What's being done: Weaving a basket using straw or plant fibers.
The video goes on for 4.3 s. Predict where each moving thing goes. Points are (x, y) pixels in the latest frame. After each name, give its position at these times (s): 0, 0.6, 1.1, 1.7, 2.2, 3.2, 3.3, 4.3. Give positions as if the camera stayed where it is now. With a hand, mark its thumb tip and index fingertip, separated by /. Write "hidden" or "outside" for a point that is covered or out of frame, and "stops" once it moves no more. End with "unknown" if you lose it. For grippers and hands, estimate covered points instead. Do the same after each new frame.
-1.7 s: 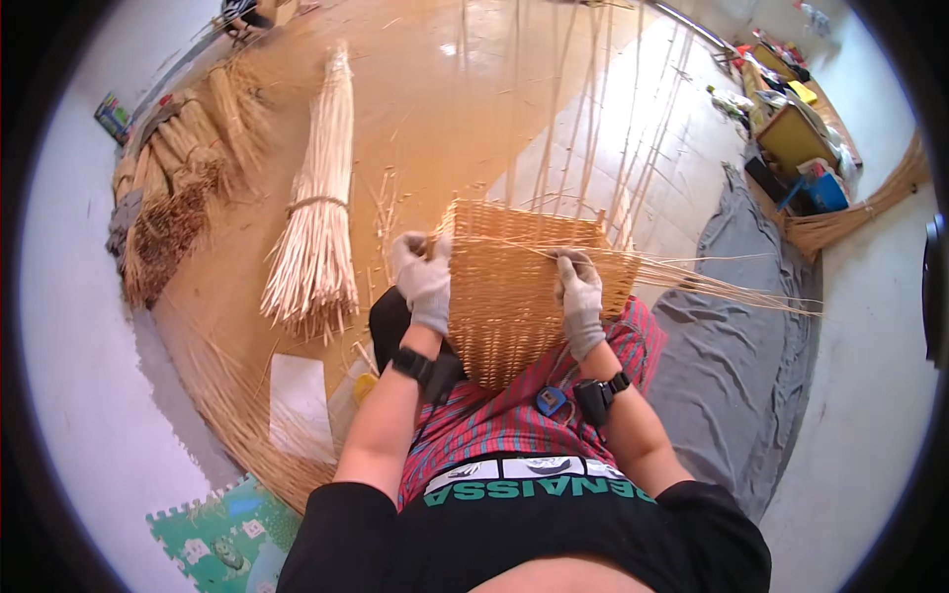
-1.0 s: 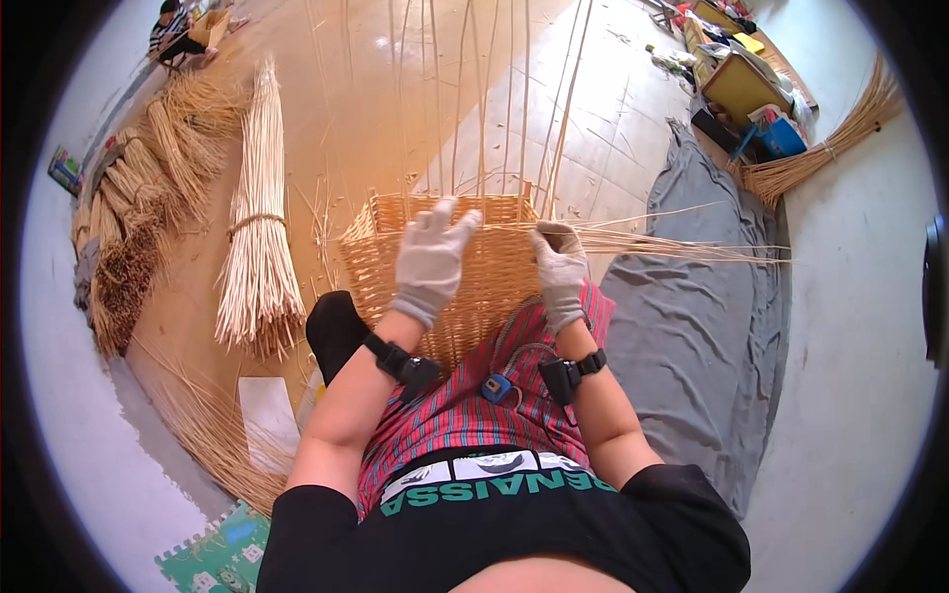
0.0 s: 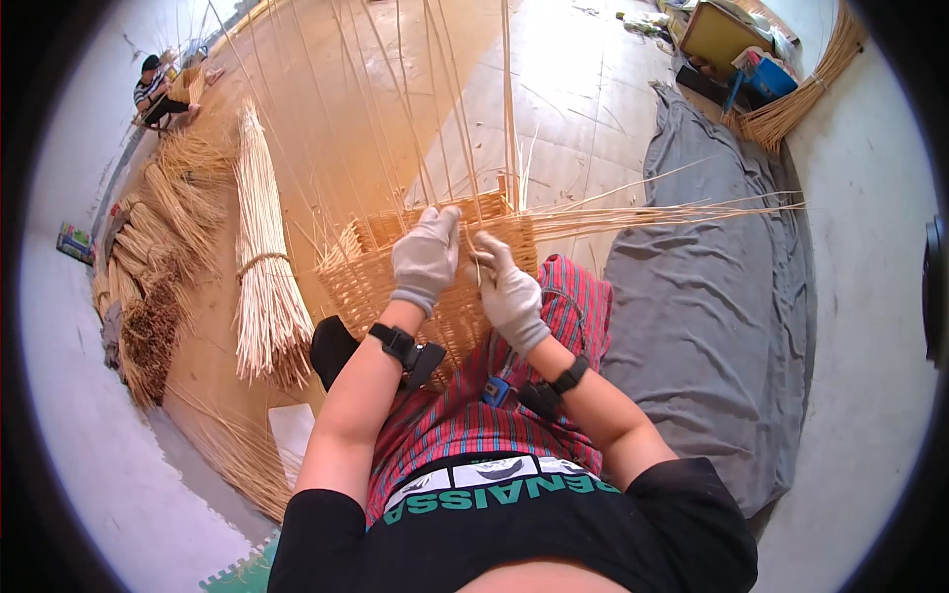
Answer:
woven wicker basket: (437, 282) (428, 283) (428, 283) (428, 283) (428, 283) (432, 245) (431, 245) (437, 266)
blue and white tape measure: (497, 391) (499, 371) (502, 353) hidden hidden (494, 322) (499, 328) (471, 226)
left hand: (457, 227)/(453, 221) (491, 334)/(494, 305) (493, 353)/(491, 356) (469, 378)/(469, 380) (484, 377)/(487, 367) (451, 359)/(441, 313) (450, 353)/(439, 307) (444, 388)/(461, 361)
right hand: (472, 280)/(475, 255) (492, 410)/(486, 386) (485, 369)/(494, 345) (482, 402)/(478, 375) (453, 395)/(464, 338) (485, 299)/(487, 312) (488, 309)/(491, 321) (463, 199)/(463, 223)

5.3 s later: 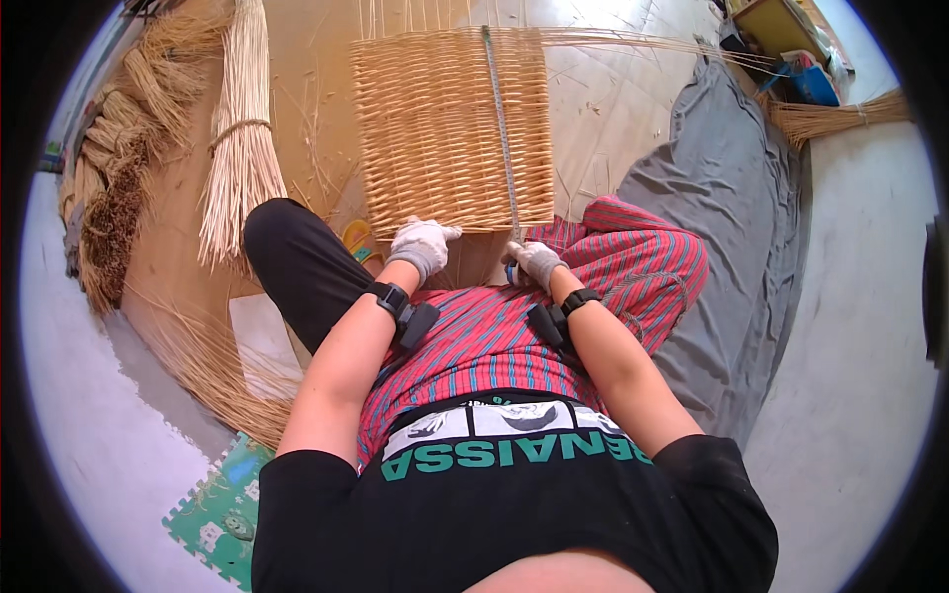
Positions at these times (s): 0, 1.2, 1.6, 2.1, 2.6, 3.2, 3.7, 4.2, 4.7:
woven wicker basket: (455, 130) (455, 133) (454, 132) (455, 142) (461, 174) (449, 164) (416, 161) (426, 173) (431, 172)
blue and white tape measure: (513, 273) (489, 272) (487, 273) (484, 253) (519, 289) (578, 352) stops
left hand: (436, 244)/(456, 232) (433, 247)/(456, 231) (434, 251)/(456, 235) (435, 272)/(460, 251) (446, 309)/(446, 302) (385, 175)/(389, 177) (273, 119)/(284, 109) (312, 133)/(310, 126) (317, 142)/(313, 127)
right hand: (512, 259)/(509, 258) (483, 246)/(477, 261) (479, 249)/(477, 260) (484, 220)/(477, 227) (517, 268)/(508, 262) (643, 321)/(644, 320) (553, 400)/(552, 407) (549, 381)/(547, 383) (555, 371)/(553, 374)

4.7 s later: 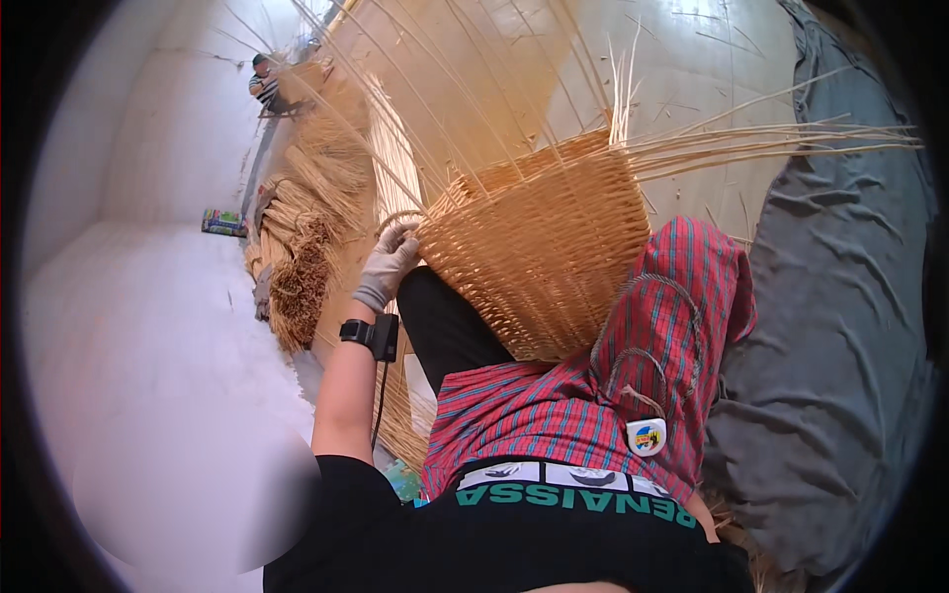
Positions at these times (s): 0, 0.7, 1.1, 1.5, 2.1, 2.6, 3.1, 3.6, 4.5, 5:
woven wicker basket: (541, 245) (531, 252) (531, 250) (538, 255) (518, 232) (518, 232) (518, 232) (518, 232) (531, 236) (534, 239)
red-handled pruning shears: hidden hidden hidden hidden (807, 310) (487, 311) (439, 281) (466, 270) (488, 206) (493, 199)
left hand: (417, 239)/(415, 226) (415, 276)/(409, 259) (417, 280)/(411, 262) (421, 280)/(406, 243) (484, 345)/(485, 303) (502, 393)/(506, 373) (418, 296)/(406, 275) (426, 293)/(421, 279) (449, 245)/(446, 251) (450, 246)/(444, 248)
right hand: (700, 441)/(700, 443) (703, 439)/(704, 440) (705, 438)/(706, 438) (713, 448)/(715, 447) (809, 358)/(802, 328) (465, 360)/(491, 286) (460, 299)/(456, 315) (495, 287)/(486, 294) (465, 234)/(519, 212) (480, 234)/(528, 225)

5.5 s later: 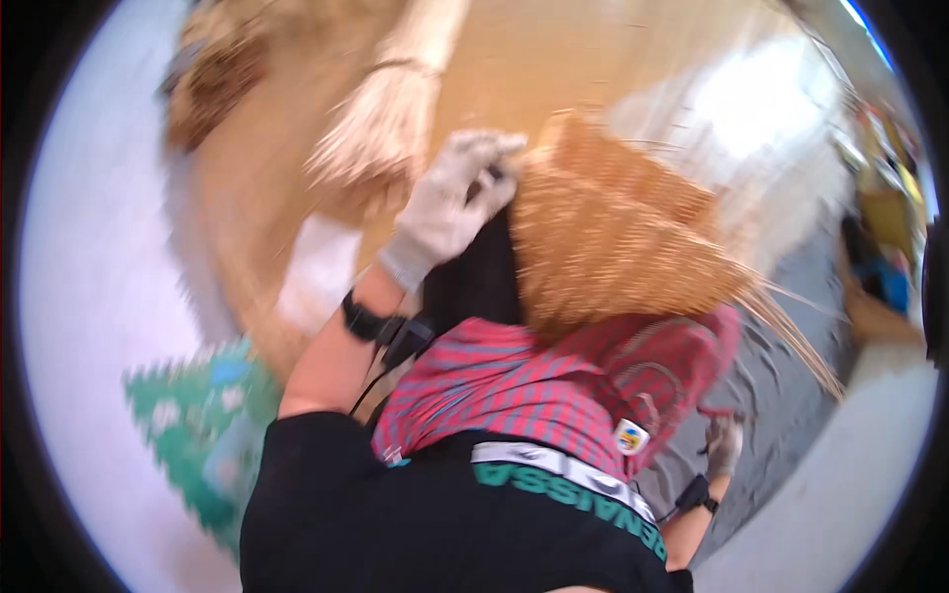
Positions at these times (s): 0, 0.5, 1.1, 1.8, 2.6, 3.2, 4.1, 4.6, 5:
red-handled pruning shears: (721, 418) hidden hidden hidden hidden hidden (664, 464) stops
thin straw strand: hidden hidden hidden (544, 257) (627, 206) (652, 109) (700, 239) (706, 243) hidden
left hand: (501, 194)/(514, 153) (320, 329)/(322, 325) (398, 387)/(395, 376) (470, 255)/(495, 244) (556, 245)/(591, 186) (549, 229)/(581, 178) (660, 228)/(668, 219) (655, 226)/(666, 219) (656, 223)/(669, 206)
right hand: (725, 419)/(727, 414) (707, 437)/(708, 438) (796, 346)/(802, 334) (599, 275)/(593, 242) (650, 212)/(640, 206) (658, 126)/(696, 82) (704, 255)/(717, 251) (667, 262)/(667, 238) (660, 293)/(679, 269)

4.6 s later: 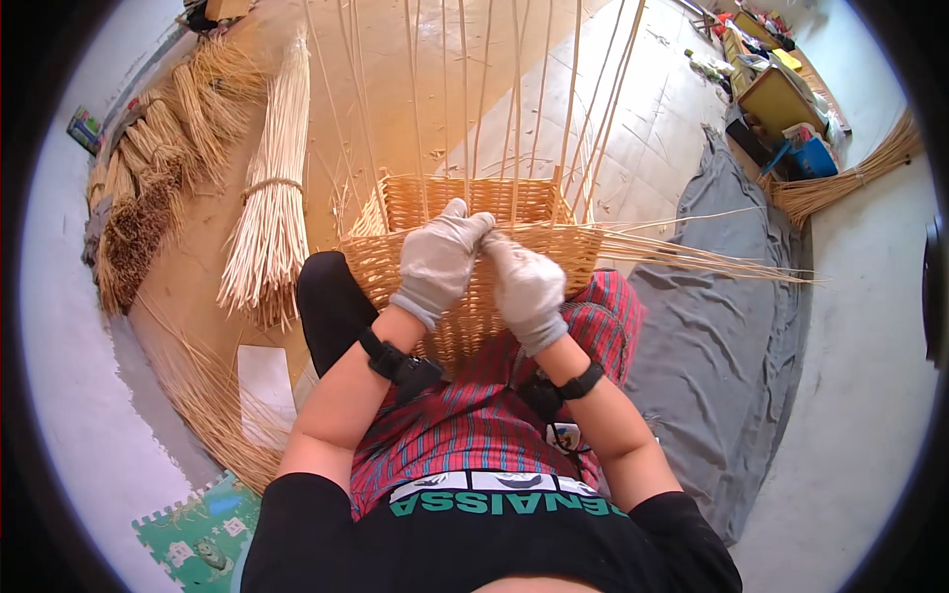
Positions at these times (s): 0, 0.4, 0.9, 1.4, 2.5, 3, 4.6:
red-handled pruning shears: (647, 436) (647, 436) (647, 436) (647, 436) (642, 431) (669, 391) (636, 405)
left hand: (479, 237)/(486, 226) (480, 233)/(485, 213) (447, 250)/(450, 212) (458, 250)/(461, 210) (561, 247)/(568, 213) (569, 237)/(566, 230) (562, 253)/(587, 226)
right hand: (505, 261)/(492, 241) (514, 291)/(518, 262) (465, 261)/(480, 209) (518, 274)/(533, 238) (618, 442)/(659, 434) (656, 408)/(650, 390) (620, 411)/(640, 403)

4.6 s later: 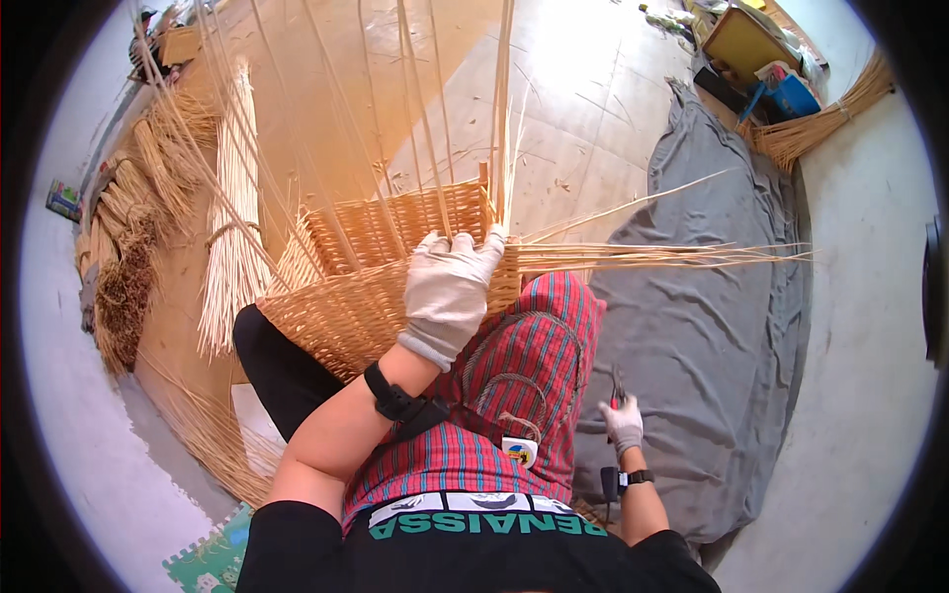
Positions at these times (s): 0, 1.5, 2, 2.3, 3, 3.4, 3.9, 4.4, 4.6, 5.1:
woven wicker basket: (389, 282) (434, 245) (428, 211) (407, 228) (397, 243) (394, 230) (404, 241) (394, 256) (392, 258) (376, 270)
left hand: (472, 263)/(496, 228) (389, 194)/(411, 168) (422, 219)/(379, 169) (362, 246)/(337, 207) (373, 225)/(369, 183) (364, 183)/(369, 153) (374, 195)/(363, 169) (372, 195)/(360, 174) (367, 215)/(358, 186) (329, 286)/(325, 275)
right hand: (601, 405)/(623, 392) (498, 285)/(528, 233) (421, 290)/(435, 240) (436, 277)/(456, 232) (431, 171)/(454, 124) (408, 167)/(428, 122) (396, 159)/(409, 131) (387, 168)/(429, 160) (392, 185)/(422, 166) (399, 248)/(409, 222)

